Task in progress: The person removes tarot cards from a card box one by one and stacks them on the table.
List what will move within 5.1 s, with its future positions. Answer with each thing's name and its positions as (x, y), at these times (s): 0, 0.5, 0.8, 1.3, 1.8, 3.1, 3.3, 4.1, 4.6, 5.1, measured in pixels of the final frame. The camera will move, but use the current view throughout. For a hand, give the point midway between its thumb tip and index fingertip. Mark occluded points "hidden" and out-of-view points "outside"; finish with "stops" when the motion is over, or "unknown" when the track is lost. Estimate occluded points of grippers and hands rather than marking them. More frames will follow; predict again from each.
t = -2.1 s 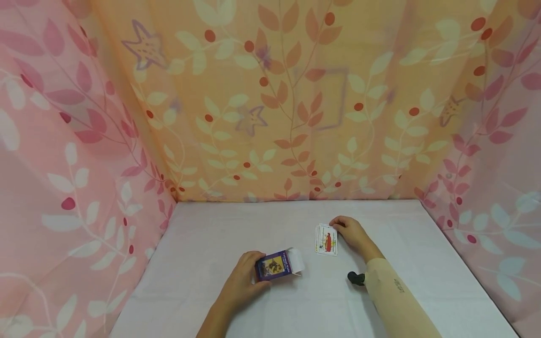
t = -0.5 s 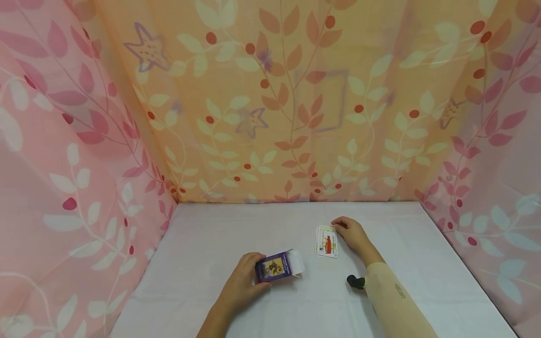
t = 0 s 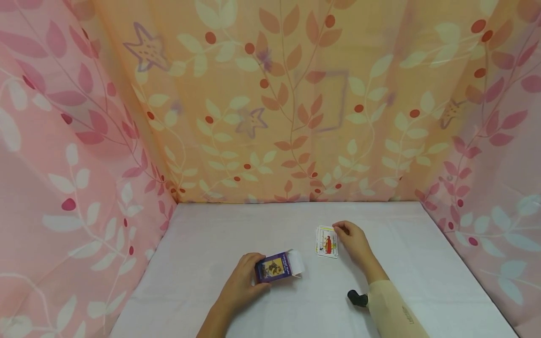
right hand: (335, 228) (333, 234) (332, 239) (326, 250) (320, 257) (301, 270) (299, 271) (296, 274) (296, 274) (299, 271)

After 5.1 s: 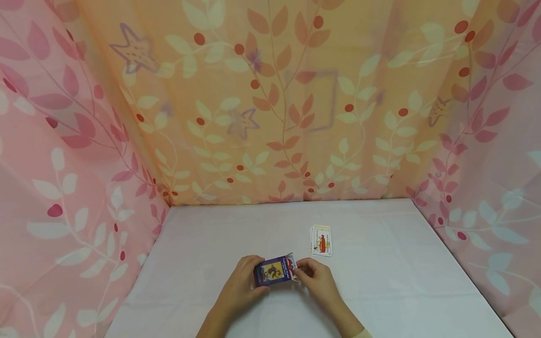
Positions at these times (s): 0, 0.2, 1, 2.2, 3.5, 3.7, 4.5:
tarot card with two figures and red wings: (291, 266) (292, 266) (296, 263) (305, 256) (313, 242) (316, 240) (322, 240)
right hand: (294, 271) (295, 270) (308, 263) (321, 252) (326, 231) (328, 228) (329, 225)

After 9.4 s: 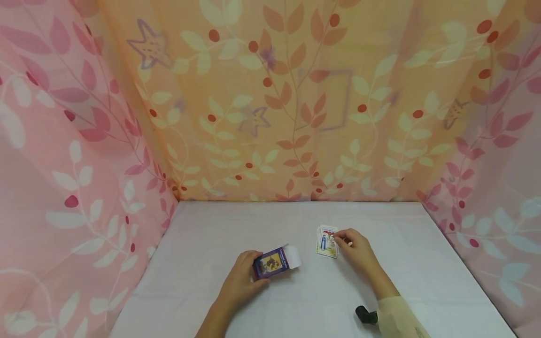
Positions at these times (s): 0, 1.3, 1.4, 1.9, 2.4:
purple tarot card box: (271, 263) (266, 252) (269, 248) (280, 245) (281, 248)
left hand: (263, 269) (260, 259) (262, 255) (272, 251) (273, 253)
right hand: (336, 240) (344, 252) stops

